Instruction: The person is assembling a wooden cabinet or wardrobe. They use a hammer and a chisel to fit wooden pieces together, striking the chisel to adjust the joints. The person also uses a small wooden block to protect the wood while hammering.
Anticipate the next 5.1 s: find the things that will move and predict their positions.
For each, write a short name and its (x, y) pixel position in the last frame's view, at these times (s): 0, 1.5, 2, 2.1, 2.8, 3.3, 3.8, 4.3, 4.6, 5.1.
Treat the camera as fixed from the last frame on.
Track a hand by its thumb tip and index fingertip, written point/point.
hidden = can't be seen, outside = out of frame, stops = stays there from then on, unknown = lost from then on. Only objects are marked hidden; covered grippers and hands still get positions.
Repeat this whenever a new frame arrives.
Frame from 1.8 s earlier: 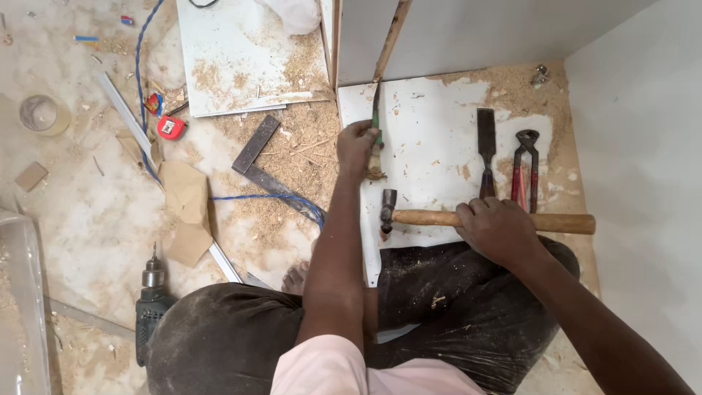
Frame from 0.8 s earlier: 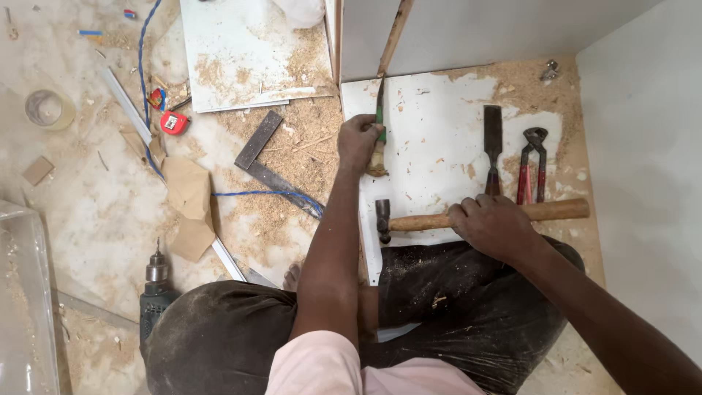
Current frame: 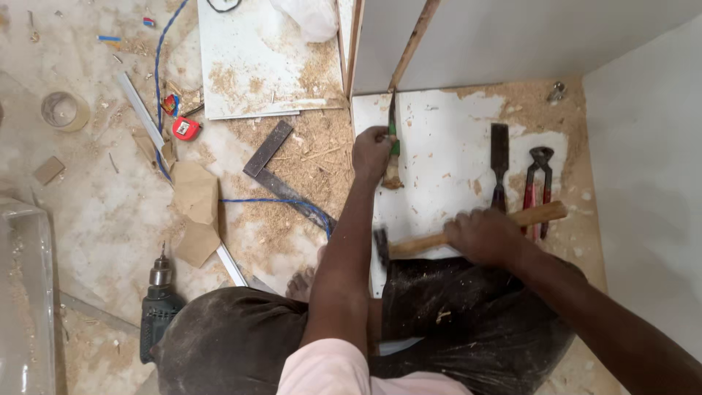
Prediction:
wooden-handled ball-peen hammer: (463, 233) (468, 222) (463, 232) (464, 232) (465, 226) (466, 220) (462, 230) (465, 234) (474, 210) (471, 224)
right hand: (451, 230)/(466, 221) (443, 230)/(463, 223) (441, 240)/(456, 225) (441, 240)/(457, 225) (442, 229)/(462, 224) (444, 226)/(463, 220) (441, 236)/(455, 227) (443, 241)/(458, 230) (449, 224)/(470, 215) (452, 239)/(460, 228)

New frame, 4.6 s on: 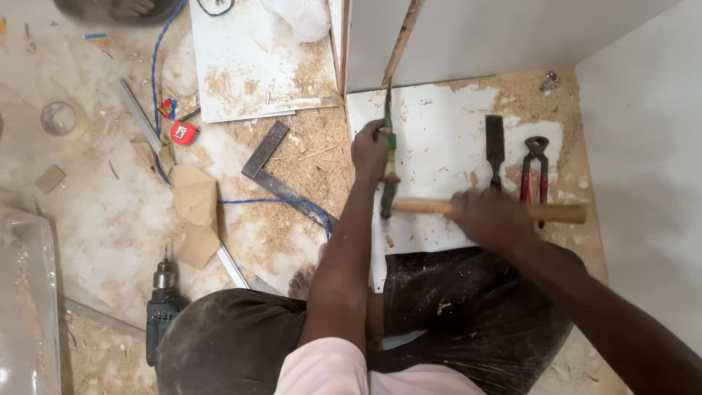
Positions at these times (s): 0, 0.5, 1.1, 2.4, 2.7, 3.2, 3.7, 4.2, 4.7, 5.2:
wooden-handled ball-peen hammer: (475, 208) (472, 223) (470, 226) (477, 218) (478, 221) (476, 223) (482, 205) (451, 195) (443, 199) (435, 193)
narrow chisel with green collar and pale handle: (389, 134) (392, 131) (377, 133) (379, 79) (390, 70) (400, 49) (411, 95) (400, 99) (392, 98) (384, 97)
left hand: (387, 129)/(385, 122) (390, 127)/(387, 122) (377, 130)/(371, 125) (396, 91)/(391, 68) (393, 95)/(399, 55) (409, 65)/(413, 39) (407, 96)/(419, 87) (388, 94)/(392, 92) unknown
right hand: (450, 223)/(471, 214) (454, 238)/(461, 227) (446, 231)/(463, 217) (450, 218)/(472, 216) (450, 218)/(473, 216) (448, 223)/(470, 218) (474, 209)/(472, 228) (438, 200)/(433, 209) (434, 199)/(430, 211) (426, 195)/(427, 206)

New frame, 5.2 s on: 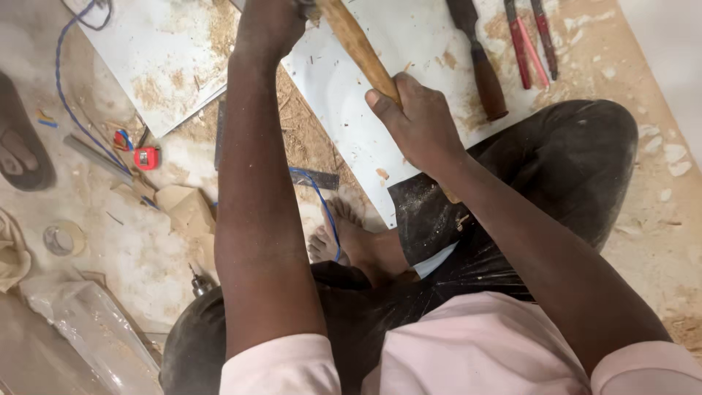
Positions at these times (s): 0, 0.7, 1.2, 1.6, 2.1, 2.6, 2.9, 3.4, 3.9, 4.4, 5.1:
wooden-handled ball-peen hammer: (384, 88) (395, 58) (433, 79) (420, 120) (412, 92) (421, 92) (437, 104) (496, 11) (480, 49) (442, 44) (467, 11)
narrow chisel with green collar and pale handle: (309, 10) outside outside (301, 35) (297, 39) (299, 29) (303, 21) (345, 7) (322, 6) (323, 11) (339, 8)
left hand: (295, 6)/(298, 4) outside outside (306, 33)/(304, 7) (302, 37)/(298, 18) (311, 44)/(307, 23) (320, 29)/(316, 3) (352, 22)/outside (345, 27)/outside (343, 22)/outside (360, 26)/(355, 1)
right hand: (371, 95)/(387, 107) (379, 69)/(391, 92) (421, 91)/(429, 112) (408, 136)/(423, 115) (399, 111)/(416, 91) (401, 108)/(424, 96) (416, 118)/(440, 107) (473, 33)/(490, 23) (469, 56)/(476, 33) (445, 62)/(454, 44) (469, 39)/(480, 19)

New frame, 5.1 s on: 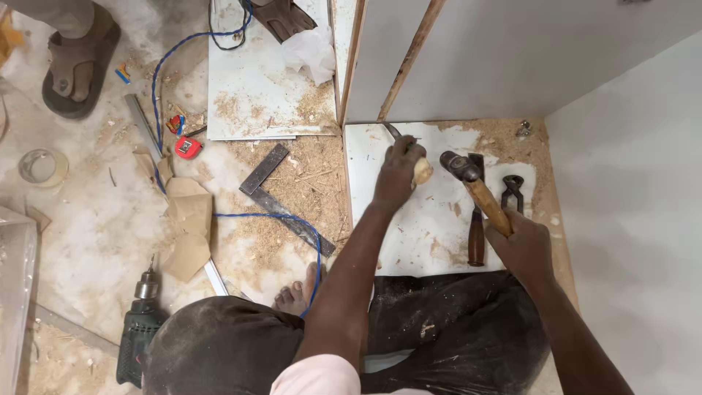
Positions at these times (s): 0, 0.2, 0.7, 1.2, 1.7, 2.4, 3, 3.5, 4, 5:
wooden-handled ball-peen hammer: (490, 208) (487, 210) (482, 213) (467, 223) (462, 223) (474, 227) (469, 217) (459, 212) (456, 235) (435, 244)
narrow chisel with green collar and pale handle: (408, 151) (405, 146) (403, 146) (405, 148) (401, 148) (398, 152) (405, 147) (402, 147) (376, 156) (377, 140)
left hand: (414, 170)/(422, 155) (410, 165)/(417, 147) (413, 169)/(416, 147) (417, 167)/(416, 147) (411, 168)/(411, 148) (412, 170)/(411, 154) (418, 162)/(415, 145) (408, 158)/(407, 141) (389, 155)/(390, 147) (396, 144)/(392, 136)
right hand: (486, 226)/(495, 217) (483, 226)/(493, 219) (481, 230)/(494, 221) (464, 227)/(475, 219) (460, 229)/(470, 216) (474, 239)/(482, 225) (467, 232)/(476, 222) (456, 226)/(465, 215) (448, 241)/(457, 227) (420, 252)/(434, 237)

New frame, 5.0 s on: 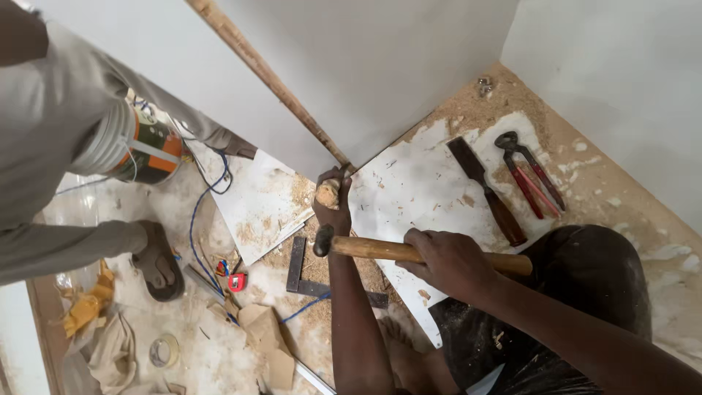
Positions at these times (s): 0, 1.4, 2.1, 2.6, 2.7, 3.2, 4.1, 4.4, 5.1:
wooden-handled ball-peen hammer: (417, 253) (415, 227) (421, 247) (409, 247) (406, 245) (396, 215) (443, 205) (453, 215) (562, 191)
narrow chisel with green collar and pale handle: (331, 188) (344, 188) (340, 194) (339, 182) (343, 182) (335, 175) (351, 211) (347, 208) (401, 217)
wide chisel with dark brown handle: (486, 189) (486, 189) (486, 189) (486, 189) (486, 189) (486, 189) (486, 189) (486, 189) (456, 188)
left hand: (349, 180)/(342, 176) (348, 185)/(348, 179) (350, 181)/(344, 178) (352, 173)/(345, 168) (349, 173)/(347, 166) (342, 167)/(346, 165) (381, 197)/(378, 184) (357, 192)/(355, 176) (462, 210)/(440, 194)
right hand: (406, 268)/(414, 247) (405, 238)/(419, 225) (410, 258)/(421, 242) (400, 258)/(414, 243) (400, 254)/(414, 243) (394, 229)/(407, 218) (434, 219)/(448, 227) (443, 224)/(462, 235) (553, 212)/(573, 204)

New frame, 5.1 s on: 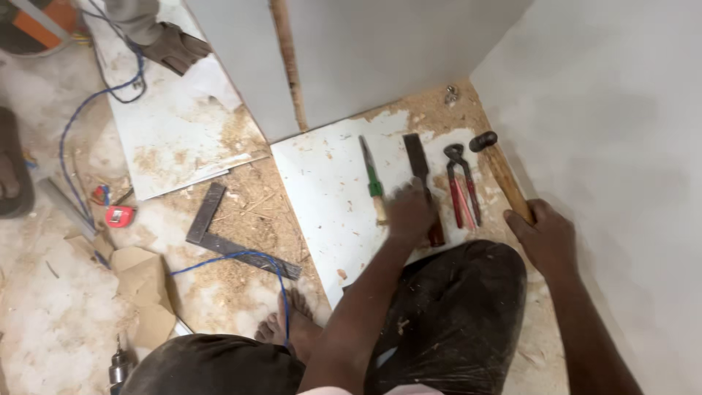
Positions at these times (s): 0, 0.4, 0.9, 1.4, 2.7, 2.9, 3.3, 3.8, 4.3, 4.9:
wooden-handled ball-peen hammer: (516, 200) (512, 201) (447, 217) (445, 226) (434, 222) (432, 247) (450, 235) (456, 248) (449, 246) (431, 254)
wide chisel with dark brown handle: (423, 185) (427, 168) (351, 181) (351, 180) (347, 183) (346, 180) (336, 186) (342, 186) stops
left hand: (426, 204)/(410, 184) (433, 201)/(422, 193) (358, 191)/(349, 184) (358, 190)/(345, 181) (353, 188)/(343, 181) (351, 184)/(344, 182) (344, 189)/(340, 186) (347, 187)/(339, 183) stops
right hand: (506, 215)/(521, 214) (501, 215)/(511, 213) (442, 232)/(454, 226) (435, 236)/(449, 231) (418, 246)/(424, 232) (417, 251)/(422, 235) (427, 247)/(438, 230) (433, 259)/(442, 240) (426, 258)/(434, 239) (410, 266)/(420, 249)

